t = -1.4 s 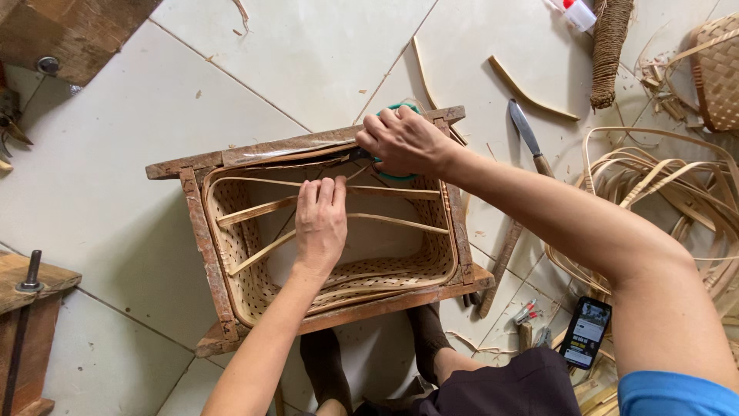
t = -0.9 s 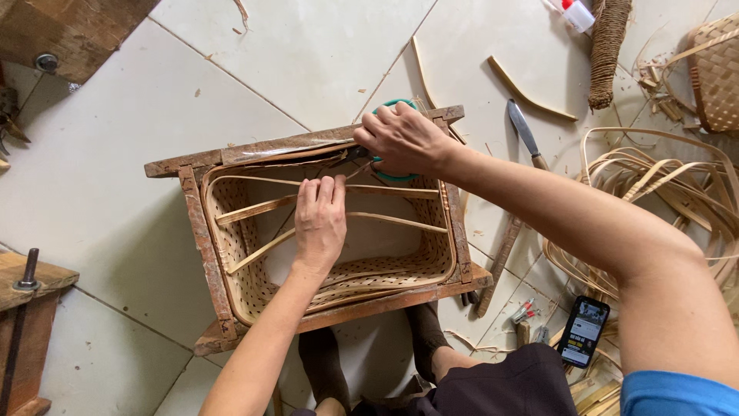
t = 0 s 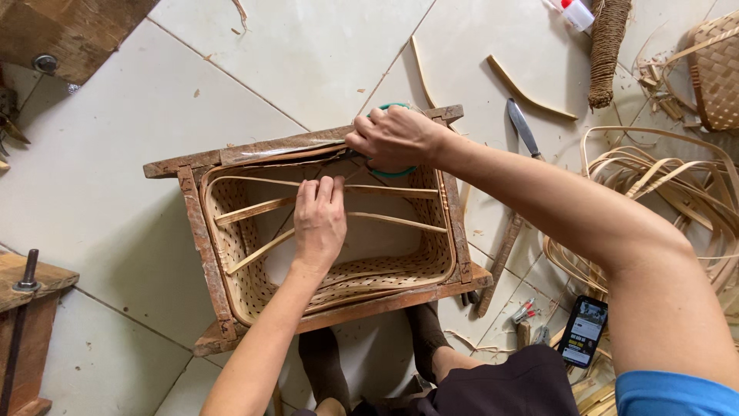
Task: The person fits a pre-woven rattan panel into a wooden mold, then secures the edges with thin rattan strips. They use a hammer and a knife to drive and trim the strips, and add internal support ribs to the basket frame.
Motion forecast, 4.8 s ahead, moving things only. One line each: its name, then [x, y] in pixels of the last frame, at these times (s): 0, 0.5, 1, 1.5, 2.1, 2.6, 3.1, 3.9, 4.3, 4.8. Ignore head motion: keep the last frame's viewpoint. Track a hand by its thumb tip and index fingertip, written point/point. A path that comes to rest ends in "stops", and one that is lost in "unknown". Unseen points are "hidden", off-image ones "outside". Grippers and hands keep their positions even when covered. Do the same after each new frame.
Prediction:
green-handled scissors: [374, 148] [367, 148] [365, 151] [355, 156] [340, 158] [331, 161] [326, 160] stops
left hand: [335, 196]/[336, 178] [335, 200]/[337, 178] [341, 204]/[338, 180] [342, 207]/[340, 194] [348, 209]/[342, 199] [351, 213]/[340, 203] [356, 219]/[342, 218] [353, 218]/[341, 219] [351, 218]/[339, 221] [361, 235]/[350, 232]
right hand: [364, 153]/[366, 129] [366, 158]/[361, 124] [357, 149]/[358, 131] [346, 151]/[349, 137] [337, 152]/[335, 141] [338, 167]/[334, 139] [327, 158]/[325, 141] [321, 151]/[320, 139] [316, 155]/[323, 144] [329, 155]/[324, 136]

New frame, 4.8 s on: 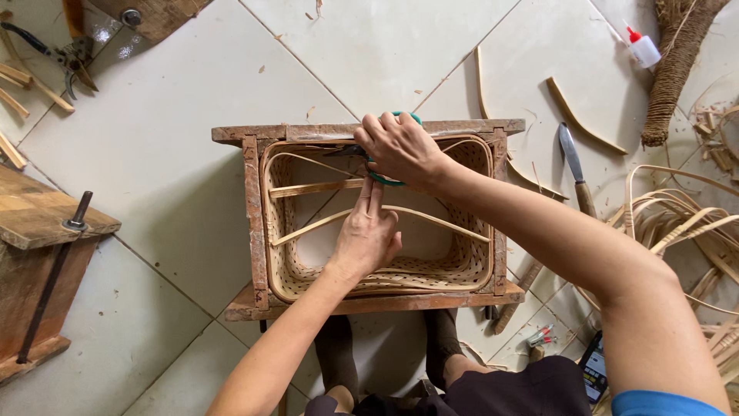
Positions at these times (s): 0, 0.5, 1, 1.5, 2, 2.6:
green-handled scissors: [371, 151] [370, 153] [370, 150] [370, 152] [353, 152] [357, 152]
right hand: [376, 149]/[374, 130] [371, 147]/[372, 134] [378, 152]/[379, 130] [368, 147]/[373, 134] [353, 158]/[358, 128] [357, 142]/[361, 128]

